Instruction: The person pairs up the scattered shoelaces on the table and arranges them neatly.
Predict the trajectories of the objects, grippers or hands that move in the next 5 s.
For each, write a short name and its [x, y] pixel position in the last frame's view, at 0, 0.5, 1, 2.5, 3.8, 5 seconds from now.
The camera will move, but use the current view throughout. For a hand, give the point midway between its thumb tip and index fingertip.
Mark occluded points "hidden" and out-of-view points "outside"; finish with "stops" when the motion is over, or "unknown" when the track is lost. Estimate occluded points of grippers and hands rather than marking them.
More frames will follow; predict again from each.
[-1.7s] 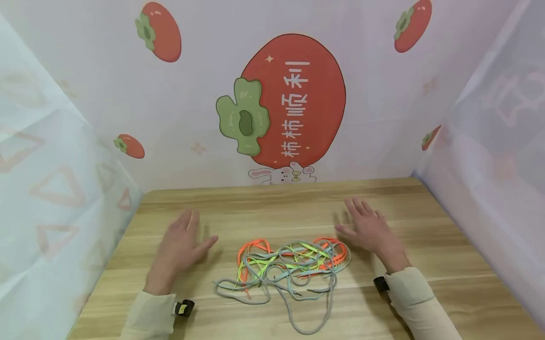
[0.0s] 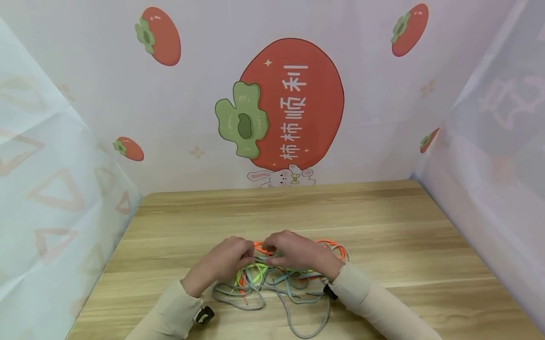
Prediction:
gray shoelace: [260, 259] [259, 249] [262, 244] [267, 244] [267, 243] [262, 243]
left hand: [248, 263] [257, 252] [255, 247] [239, 248] [225, 250] [215, 253]
right hand: [259, 261] [254, 254] [262, 249] [301, 248] [338, 242] [370, 238]

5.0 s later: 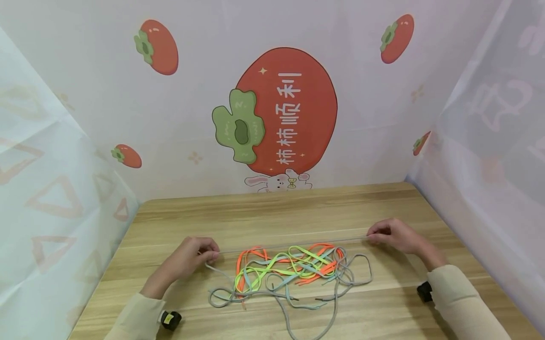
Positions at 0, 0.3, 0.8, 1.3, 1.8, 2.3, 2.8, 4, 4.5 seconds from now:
gray shoelace: [260, 246] [259, 248] [260, 250] [262, 250] [266, 246] [268, 240] [272, 236] [277, 230] [280, 228]
left hand: [213, 258] [209, 260] [199, 264] [183, 267] [168, 264] [155, 259] [148, 254] [137, 250] [134, 249]
right hand: [367, 239] [370, 238] [374, 236] [378, 233] [383, 229] [390, 226] [396, 221] [412, 213] [420, 212]

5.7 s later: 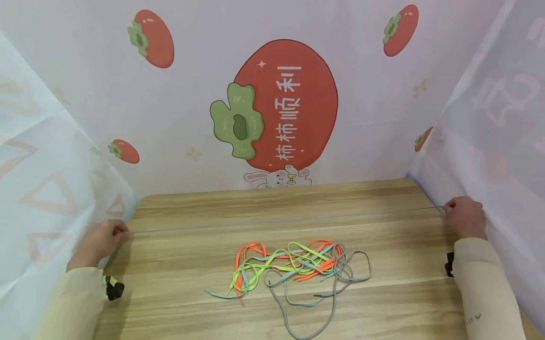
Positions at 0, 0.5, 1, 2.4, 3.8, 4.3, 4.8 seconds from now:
left hand: [122, 237] [124, 235] [130, 235] [140, 238] [201, 235] [229, 254] [252, 290]
right hand: [446, 209] [438, 212] [430, 212] [422, 214] [355, 219] [334, 243] [315, 286]

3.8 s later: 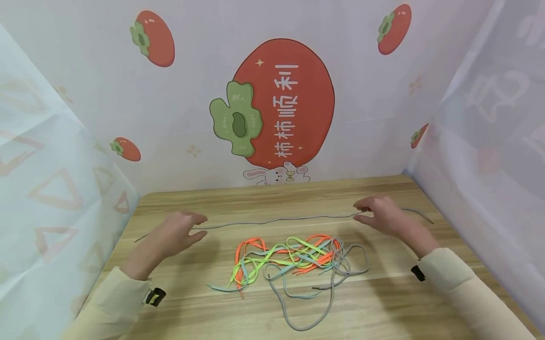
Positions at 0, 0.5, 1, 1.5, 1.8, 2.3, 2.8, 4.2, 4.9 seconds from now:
gray shoelace: [330, 307] [330, 307] [330, 307] [330, 307] [321, 319] [302, 325] [292, 317] [287, 284] [286, 267]
left hand: [202, 230] [229, 248] [252, 282] [267, 307] [273, 313] [276, 315] [283, 325] [268, 288] [248, 274]
right hand: [352, 214] [331, 237] [313, 278] [314, 315] [314, 322] [304, 322] [294, 317] [290, 286] [301, 271]

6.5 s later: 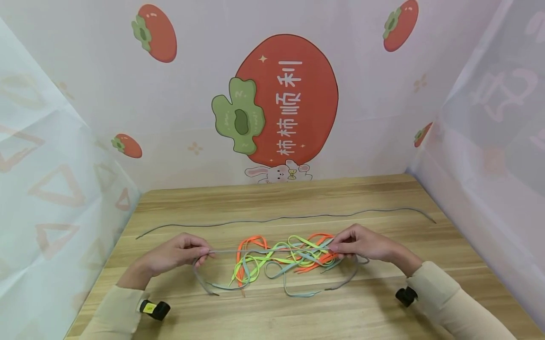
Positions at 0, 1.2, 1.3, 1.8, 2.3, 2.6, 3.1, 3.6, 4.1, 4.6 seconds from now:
gray shoelace: [281, 250] [279, 244] [279, 244] [279, 239] [280, 237] [279, 236] [280, 234] [279, 233] [280, 231] [280, 227]
left hand: [204, 254] [180, 250] [179, 249] [173, 246] [168, 245] [165, 243] [158, 241] [155, 237] [151, 234] [149, 233]
right hand: [330, 253] [343, 246] [344, 245] [351, 240] [361, 236] [366, 234] [377, 227] [387, 221] [391, 220] [393, 214]

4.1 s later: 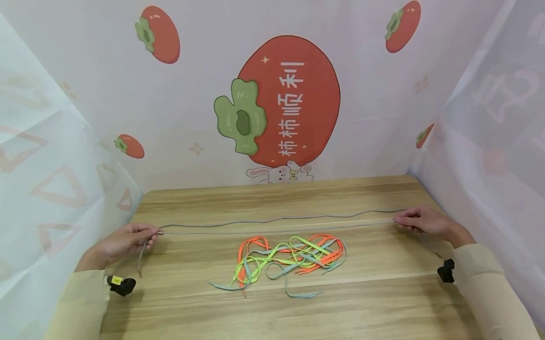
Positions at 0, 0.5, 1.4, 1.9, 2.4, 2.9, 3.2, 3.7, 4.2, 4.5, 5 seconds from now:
left hand: [153, 234] [151, 233] [151, 230] [151, 234] [151, 233] [150, 230] [152, 229] [169, 224] [200, 230] [217, 239] [247, 261]
right hand: [393, 221] [394, 215] [391, 212] [391, 213] [392, 210] [393, 208] [387, 208] [370, 208] [346, 218] [331, 228] [306, 251]

